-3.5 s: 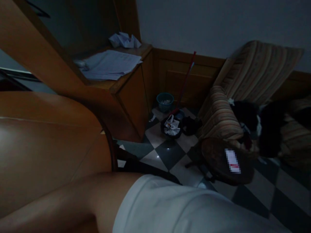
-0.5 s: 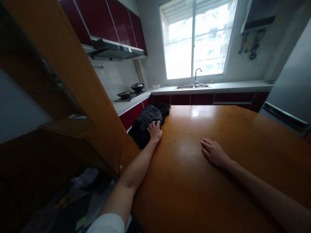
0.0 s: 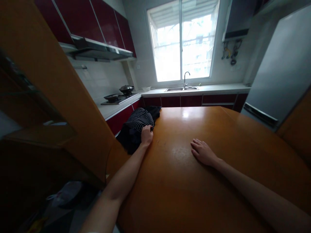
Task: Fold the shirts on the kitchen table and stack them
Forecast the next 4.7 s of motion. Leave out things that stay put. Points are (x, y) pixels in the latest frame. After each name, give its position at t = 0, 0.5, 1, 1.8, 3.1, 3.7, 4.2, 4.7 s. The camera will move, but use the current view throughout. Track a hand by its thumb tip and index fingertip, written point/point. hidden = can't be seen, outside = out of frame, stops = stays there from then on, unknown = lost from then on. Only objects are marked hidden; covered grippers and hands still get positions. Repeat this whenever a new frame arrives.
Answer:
black shirt with white stripes: (142, 119) (149, 123) (157, 131) (174, 131) (203, 139) (205, 139) (204, 137) (207, 132)
left hand: (150, 131)/(153, 127) (174, 138)/(177, 141) (180, 138)/(182, 139) (184, 147)/(187, 140) (170, 145)/(180, 143) (177, 147)/(179, 145) (178, 141)/(182, 134) (187, 147)/(189, 145)
right hand: (192, 150)/(190, 143) (192, 150)/(190, 143) (189, 148)/(185, 142) (223, 137)/(219, 137) (193, 152)/(192, 151) (186, 151)/(185, 147) (199, 114)/(200, 112) (208, 125)/(209, 124)

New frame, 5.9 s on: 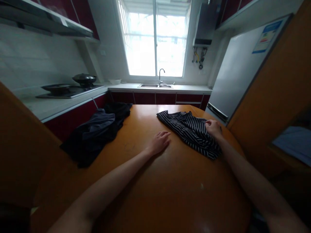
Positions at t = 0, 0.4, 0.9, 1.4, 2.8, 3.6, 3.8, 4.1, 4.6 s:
black shirt with white stripes: (191, 131) (193, 128) (181, 136) (176, 138) (182, 133) (181, 136) (179, 136) (175, 137) (172, 140)
left hand: (170, 140)/(172, 134) (179, 135)/(182, 136) (155, 133)/(158, 134) (149, 140)/(153, 137) (158, 146)/(162, 144) (151, 139)/(154, 134) (140, 139)/(145, 133) (126, 151)/(133, 140) (130, 158)/(142, 155)
right hand: (204, 124)/(202, 125) (191, 133)/(190, 133) (193, 138)/(193, 135) (189, 135)/(188, 134) (173, 144)/(174, 141) (160, 171)/(153, 171) (169, 151)/(166, 150) (169, 153)/(171, 150) (186, 143)/(184, 142)

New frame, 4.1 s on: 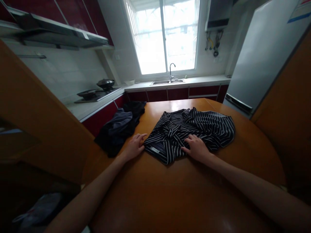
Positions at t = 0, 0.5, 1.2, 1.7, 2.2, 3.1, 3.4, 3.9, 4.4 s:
black shirt with white stripes: (189, 131) (185, 134) (193, 147) (193, 147) (188, 146) (189, 146) (189, 145) (190, 147) (186, 158)
left hand: (144, 145)/(149, 135) (147, 150)/(157, 148) (177, 150)/(182, 143) (173, 134)/(172, 138) (132, 127)/(128, 121) (164, 158)/(170, 149) (151, 151)/(158, 149) (157, 178)/(158, 181) (165, 133)/(165, 134)
right hand: (183, 147)/(185, 143) (201, 137)/(199, 136) (278, 155)/(267, 154) (235, 162)/(228, 148) (241, 161)/(226, 152) (220, 161)/(210, 151) (224, 172)/(212, 163) (217, 187)/(215, 194) (222, 136)/(219, 136)

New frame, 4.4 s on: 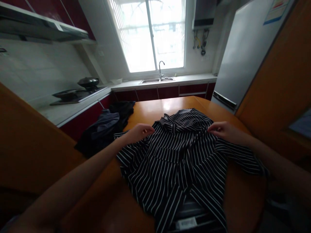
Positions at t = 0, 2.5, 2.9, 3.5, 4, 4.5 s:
black shirt with white stripes: (176, 157) (179, 149) (175, 146) (176, 144) stops
right hand: (209, 132)/(207, 133) (200, 106)/(201, 106) (192, 104)/(195, 103) (167, 112)/(166, 114) (163, 108)/(165, 105) (163, 109)/(165, 105)

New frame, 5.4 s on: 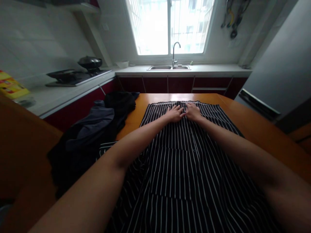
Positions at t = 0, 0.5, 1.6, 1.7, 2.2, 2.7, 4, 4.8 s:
black shirt with white stripes: (190, 159) (187, 159) (187, 159) (188, 158) (187, 158) (186, 165) (196, 192) (190, 179)
left hand: (186, 115)/(185, 110) (150, 106)/(149, 105) (182, 112)/(181, 106) (186, 114)/(185, 109) (162, 111)/(159, 106) (154, 133)/(151, 126) outside outside
right hand: (186, 109)/(184, 106) (181, 115)/(181, 111) (191, 109)/(192, 104) (184, 111)/(184, 107) (205, 107)/(207, 102) (217, 129)/(216, 122) unknown

